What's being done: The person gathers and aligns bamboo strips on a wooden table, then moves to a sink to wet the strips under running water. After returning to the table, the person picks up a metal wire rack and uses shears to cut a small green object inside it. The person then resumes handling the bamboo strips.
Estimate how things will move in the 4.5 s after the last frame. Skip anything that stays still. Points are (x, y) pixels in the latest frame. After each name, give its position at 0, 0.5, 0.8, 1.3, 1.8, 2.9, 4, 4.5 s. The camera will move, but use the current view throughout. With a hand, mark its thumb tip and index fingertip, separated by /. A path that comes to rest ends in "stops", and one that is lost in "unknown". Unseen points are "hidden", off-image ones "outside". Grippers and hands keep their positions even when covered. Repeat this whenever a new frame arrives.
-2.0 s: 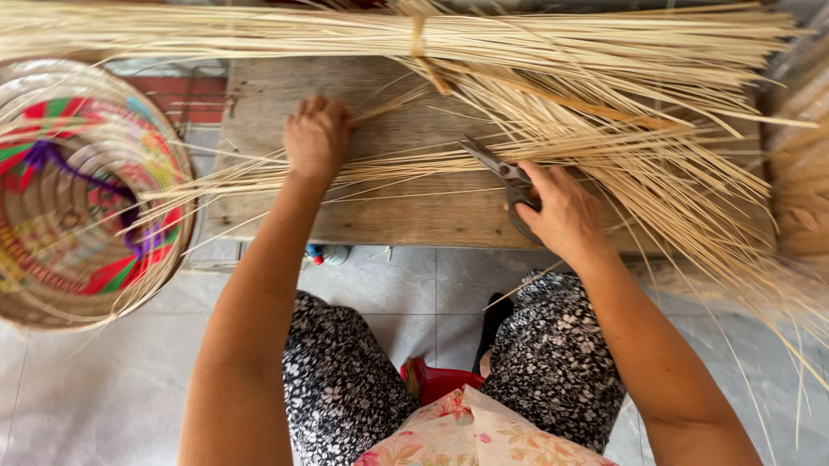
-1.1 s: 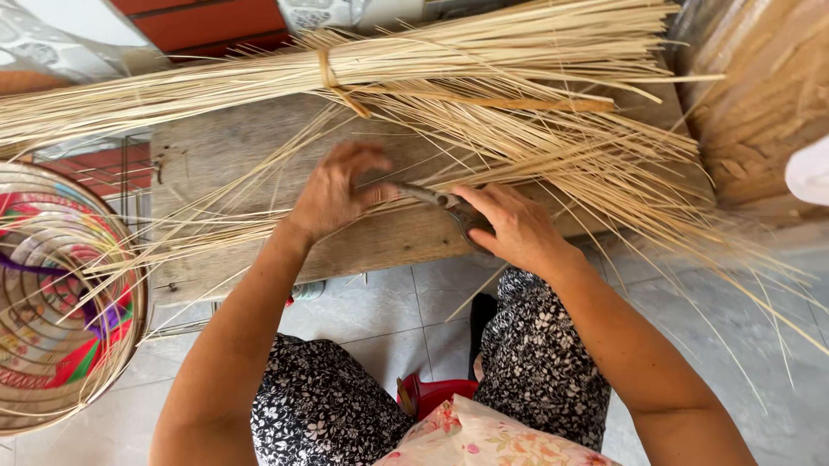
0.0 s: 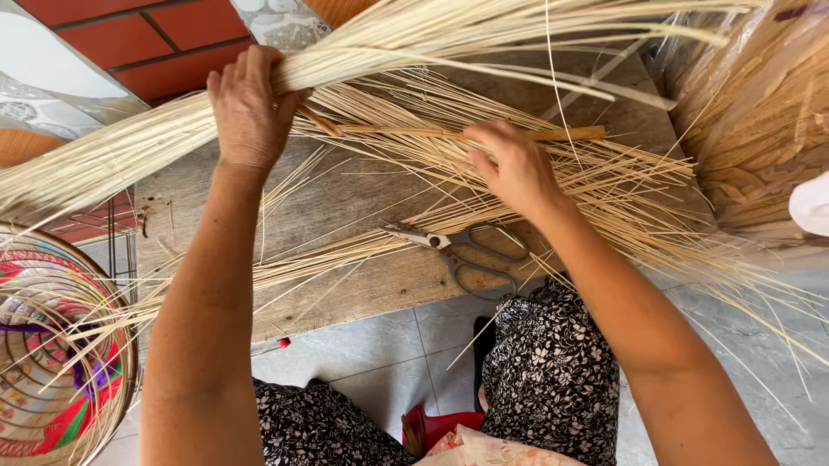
large tied bundle of bamboo strips: (269, 80) (276, 77) (276, 76) (306, 119) stops
loose bunch of bamboo strips: (505, 168) (468, 180) (463, 215) (436, 210) (402, 217) (479, 201) (434, 222) (446, 219)
flat orange-brown binding strip: (460, 132) (462, 161) (450, 202) (436, 200) (394, 264) (392, 297) stops
small tied bundle of bamboo strips: hidden hidden hidden hidden hidden hidden (591, 85) (501, 137)
left hand: (308, 90)/(276, 63) (316, 90)/(287, 61) (315, 88)/(285, 59) (344, 159)/(337, 134) (373, 265)/(372, 244) (435, 208)/(438, 164) (447, 240)/(442, 218) (462, 213)/(459, 166)
right hand: (471, 154)/(471, 132) (429, 207)/(433, 142) (439, 215)/(428, 196) (447, 199)/(448, 188) (437, 218)/(433, 212) (524, 248)/(522, 227) (585, 89)/(575, 73) (511, 139)/(499, 128)

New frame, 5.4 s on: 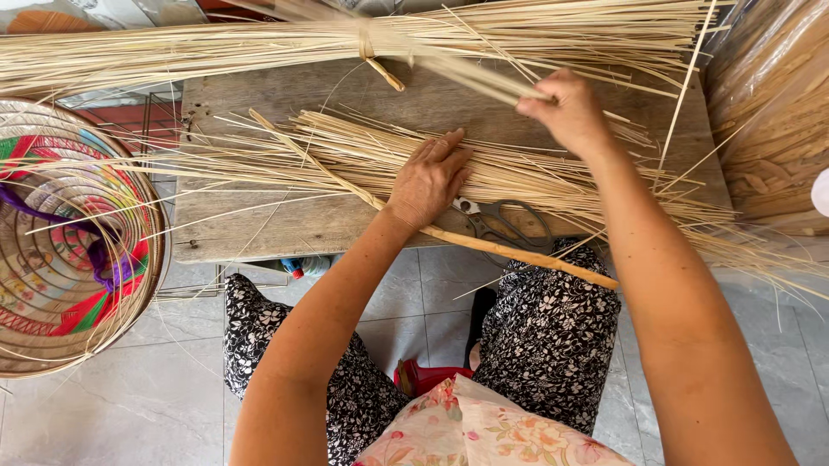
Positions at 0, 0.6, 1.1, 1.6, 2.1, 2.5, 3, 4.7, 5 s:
dark metal shears: (470, 208) (470, 208) (470, 208) (470, 208) (470, 208) (470, 208) (470, 208) (590, 277) (588, 279)
loose bunch of bamboo strips: (453, 171) (451, 162) (451, 162) (451, 162) (451, 162) (451, 162) (442, 161) (469, 181) (465, 178)
small tied bundle of bamboo strips: (525, 95) (542, 59) (673, 3) (591, 89) (523, 115) stops
left hand: (469, 168)/(469, 145) (395, 62)/(411, 64) (219, 59)/(235, 35) (40, 62)/(46, 22) (432, 85)/(456, 71) (401, 130)/(416, 119) (368, 187)/(380, 166) unknown
right hand: (519, 103)/(523, 105) (531, 76)/(523, 72) (653, 6)/(635, 13) (575, 111)/(576, 96) (508, 51)/(486, 42) (526, 7)/(514, 1) (500, 25)/(489, 27) (609, 309)/(595, 265) (607, 314)/(591, 273)

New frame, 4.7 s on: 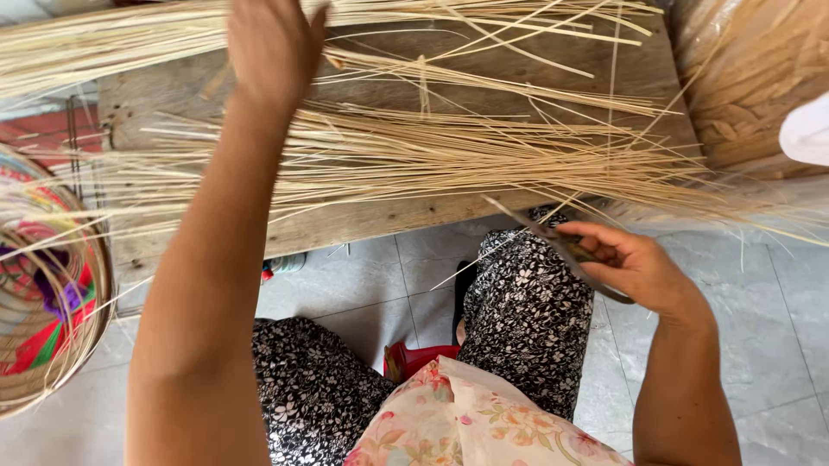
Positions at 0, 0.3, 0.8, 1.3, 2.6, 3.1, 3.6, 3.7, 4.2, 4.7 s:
dark metal shears: (558, 242) (557, 244) (476, 266) (473, 258) (539, 208) (538, 218) (487, 185) (458, 179) (406, 160) (406, 160)
loose bunch of bamboo strips: (427, 153) (422, 151) (414, 150) (416, 156) (437, 166) (420, 179) (421, 106) (413, 84) (397, 54) (428, 98)
right hand: (581, 271)/(564, 228) (579, 277)/(561, 237) (501, 292)/(482, 250) (499, 286)/(480, 245) (551, 233)/(549, 189) (550, 245)/(548, 202) (503, 220)/(503, 174) (476, 213)/(475, 169) (461, 176)/(456, 146) (460, 51)/(459, 9)

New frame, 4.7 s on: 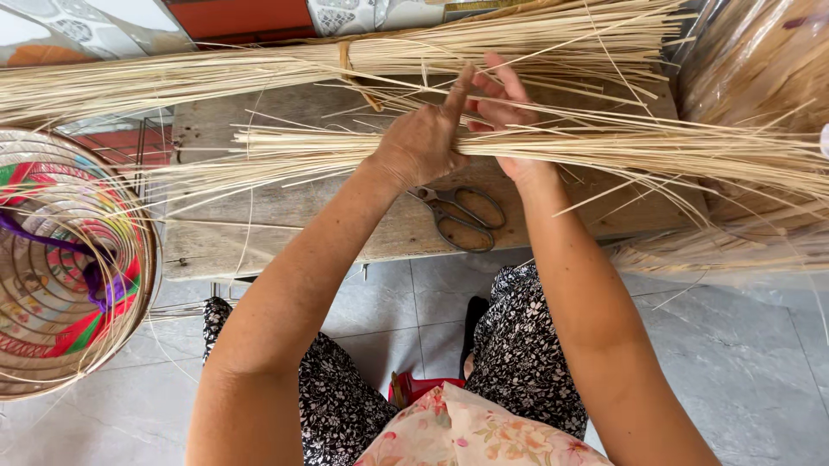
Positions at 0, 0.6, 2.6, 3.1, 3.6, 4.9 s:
loose bunch of bamboo strips: (453, 145) (444, 130) hidden hidden (564, 55) hidden
left hand: (456, 164)/(462, 67) (455, 153)/(440, 128) (245, 235)/(195, 152) (263, 172)/(247, 146) (238, 158)/(226, 150) outside/(511, 10)
right hand: (485, 108)/(485, 75) (565, 222)/(556, 212) unknown

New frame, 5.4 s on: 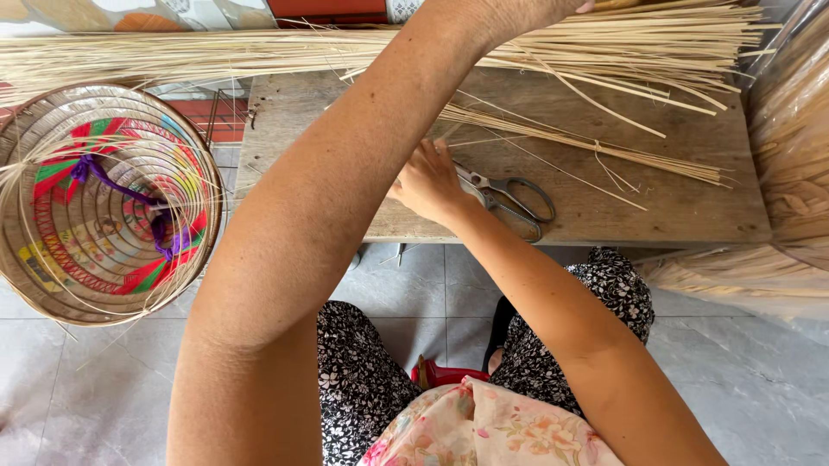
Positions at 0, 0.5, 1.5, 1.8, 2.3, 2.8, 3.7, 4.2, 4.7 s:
loose bunch of bamboo strips: hidden (281, 63) (389, 141) (394, 152) (404, 165) (408, 155) (412, 86) (420, 77) (427, 92)
right hand: (381, 191)/(387, 152) (440, 94)/(466, 101) (428, 186)/(436, 182) (427, 200)/(434, 185) (427, 187)/(434, 180) (430, 168)/(433, 162) (492, 168)/(490, 151) (532, 102)/(538, 81) (520, 97)/(514, 49)

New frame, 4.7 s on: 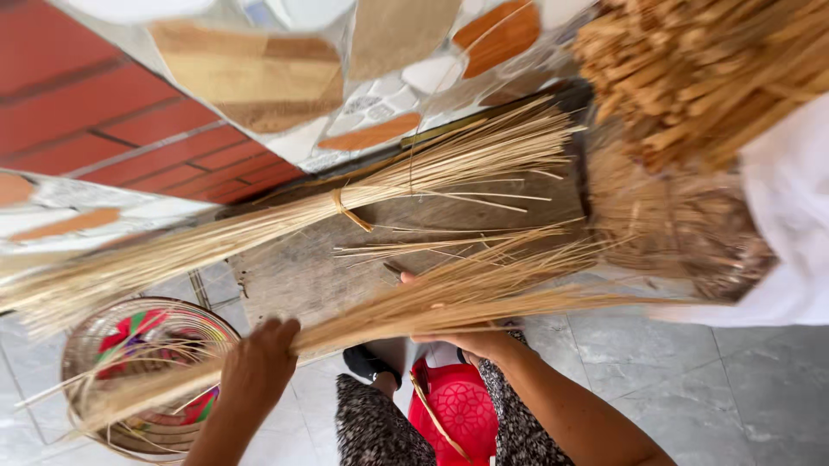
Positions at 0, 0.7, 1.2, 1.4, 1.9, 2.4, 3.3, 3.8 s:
loose bunch of bamboo strips: (369, 320) (383, 395) outside outside outside outside outside outside
left hand: (292, 347)/(294, 332) (234, 412)/(279, 371) outside outside outside outside outside outside
right hand: (419, 338)/(408, 276) (459, 417)/(456, 357) outside outside unknown

